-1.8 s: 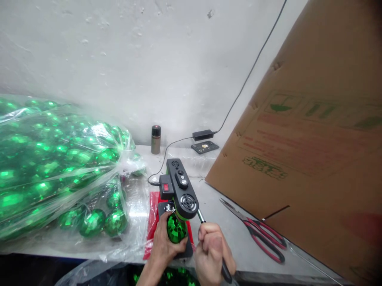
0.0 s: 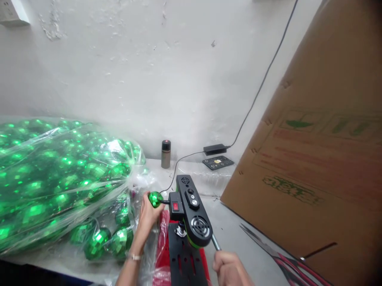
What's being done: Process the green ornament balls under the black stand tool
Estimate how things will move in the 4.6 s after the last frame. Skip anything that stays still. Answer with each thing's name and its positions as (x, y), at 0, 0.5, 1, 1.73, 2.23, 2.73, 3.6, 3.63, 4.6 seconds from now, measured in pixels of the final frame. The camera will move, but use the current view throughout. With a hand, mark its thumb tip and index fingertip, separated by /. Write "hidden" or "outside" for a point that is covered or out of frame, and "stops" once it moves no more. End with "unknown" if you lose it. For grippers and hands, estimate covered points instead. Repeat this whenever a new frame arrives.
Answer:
green faceted ornament ball: (155, 199) (161, 242) (173, 237) (158, 237) (180, 255) (187, 256) stops
black-handled lever of the stand tool: (233, 278) (234, 279) (233, 280) (235, 277) (236, 274) (239, 276) outside outside outside
left hand: (161, 201)/(151, 192) (160, 258)/(156, 226) (170, 243)/(164, 224) (159, 241)/(150, 224) (184, 268)/(171, 236) (194, 270)/(182, 236) stops

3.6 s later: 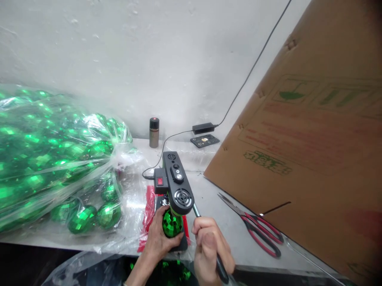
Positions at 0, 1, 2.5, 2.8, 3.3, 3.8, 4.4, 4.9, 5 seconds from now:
green faceted ornament ball: (109, 194) (109, 194) (109, 194) (109, 194) (112, 193) (107, 184) (147, 211) (145, 221) (146, 220)
black-handled lever of the stand tool: (209, 245) (208, 243) (208, 237) (208, 236) (207, 239) (207, 241) (208, 240) (207, 238) (211, 235)
left hand: (178, 232)/(168, 208) (178, 231)/(168, 207) (134, 253)/(128, 241) (116, 210)/(115, 200) (130, 186)/(132, 180) (120, 193)/(118, 182) (149, 215)/(146, 203) (150, 217)/(142, 205) (153, 220)/(146, 204)
right hand: (203, 230)/(192, 245) (203, 230)/(193, 246) (202, 225)/(196, 248) (201, 226)/(194, 248) (201, 225)/(193, 247) (205, 227)/(195, 252) (203, 227)/(192, 245) (205, 226)/(193, 244) (208, 216)/(196, 239)

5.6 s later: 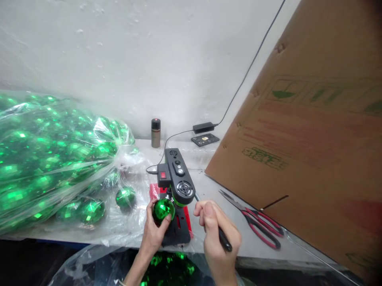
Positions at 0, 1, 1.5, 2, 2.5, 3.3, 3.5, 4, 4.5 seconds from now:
green faceted ornament ball: (164, 211) (175, 217) (176, 218) (177, 218) (176, 218) (176, 218) (176, 218) (175, 218) (174, 249)
black-handled lever of the stand tool: (213, 222) (213, 225) (212, 229) (211, 230) (211, 232) (211, 232) (210, 233) (205, 235) (212, 227)
left hand: (166, 212)/(156, 200) (181, 227)/(169, 204) (180, 228)/(171, 205) (181, 228)/(172, 205) (181, 228)/(172, 205) (180, 227)/(172, 205) (180, 227)/(171, 204) (180, 226)/(171, 204) (174, 255)/(166, 229)
right hand: (206, 206)/(200, 228) (208, 211)/(198, 228) (207, 218)/(198, 238) (207, 218)/(196, 236) (207, 219)/(198, 238) (206, 219)/(197, 237) (207, 221)/(198, 238) (206, 226)/(195, 241) (206, 210)/(200, 237)

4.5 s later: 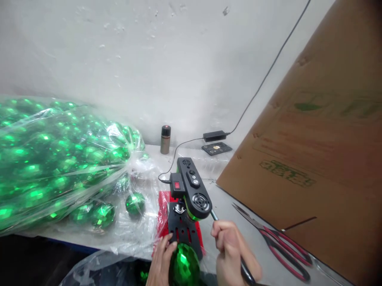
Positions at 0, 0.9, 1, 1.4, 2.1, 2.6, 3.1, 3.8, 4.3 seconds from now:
green faceted ornament ball: (135, 204) (126, 215) (127, 215) (143, 204) (158, 214) (177, 226) (183, 228) (174, 223) (175, 223)
black-handled lever of the stand tool: (232, 247) (229, 248) (229, 248) (227, 247) (235, 241) (234, 242) (235, 244) (235, 241) (233, 239)
left hand: (182, 271)/(174, 241) (129, 224)/(131, 207) (129, 221)/(133, 205) (142, 212)/(144, 194) (147, 204)/(158, 210) (179, 234)/(168, 212) (182, 236)/(176, 213) (173, 230)/(165, 208) (169, 227)/(165, 208)
right hand: (225, 227)/(217, 256) (225, 233)/(215, 257) (224, 233)/(215, 258) (224, 232)/(215, 258) (226, 218)/(219, 245) (225, 223)/(216, 245) (226, 224)/(218, 246) (225, 221)/(221, 247) (225, 221)/(223, 247)

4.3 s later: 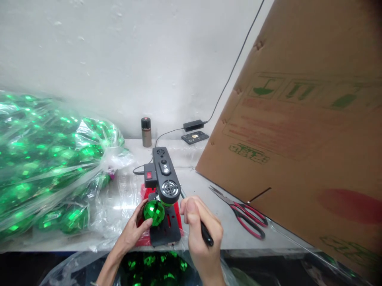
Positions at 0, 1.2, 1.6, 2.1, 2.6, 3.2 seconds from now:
green faceted ornament ball: (154, 212) (166, 218) (166, 220) (167, 220) (167, 218) (167, 216)
black-handled lever of the stand tool: (196, 218) (196, 224) (197, 228) (196, 230) (196, 229) (195, 226)
left hand: (150, 217)/(148, 200) (171, 226)/(160, 204) (171, 227)/(160, 205) (172, 228)/(160, 206) (172, 228)/(160, 205) (171, 224)/(160, 203)
right hand: (190, 203)/(187, 226) (192, 211)/(183, 231) (192, 216)/(182, 233) (193, 218)/(183, 235) (197, 217)/(184, 235) (193, 216)/(183, 235)

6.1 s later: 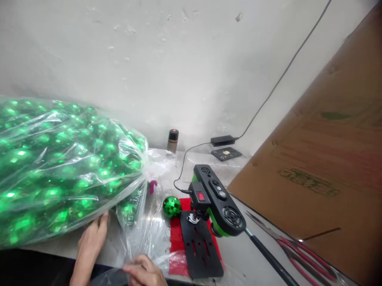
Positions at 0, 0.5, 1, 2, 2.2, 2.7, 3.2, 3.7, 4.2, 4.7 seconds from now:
green faceted ornament ball: (172, 207) (170, 203) (163, 222) (195, 241) (195, 243) (195, 246) stops
black-handled lever of the stand tool: (273, 262) (273, 262) (268, 271) (283, 275) (283, 275) (273, 279) (272, 279) (270, 279) (269, 281) (259, 284)
crumpled clear plastic bag: (138, 234) (147, 237) stops
left hand: (104, 212)/(106, 217) (170, 220)/(177, 199) (164, 218)/(162, 215) (203, 251)/(186, 223) (203, 253)/(187, 224) (203, 256)/(187, 226) (203, 258)/(188, 227) (203, 258)/(188, 227) (203, 257)/(189, 227) (202, 254)/(189, 225)

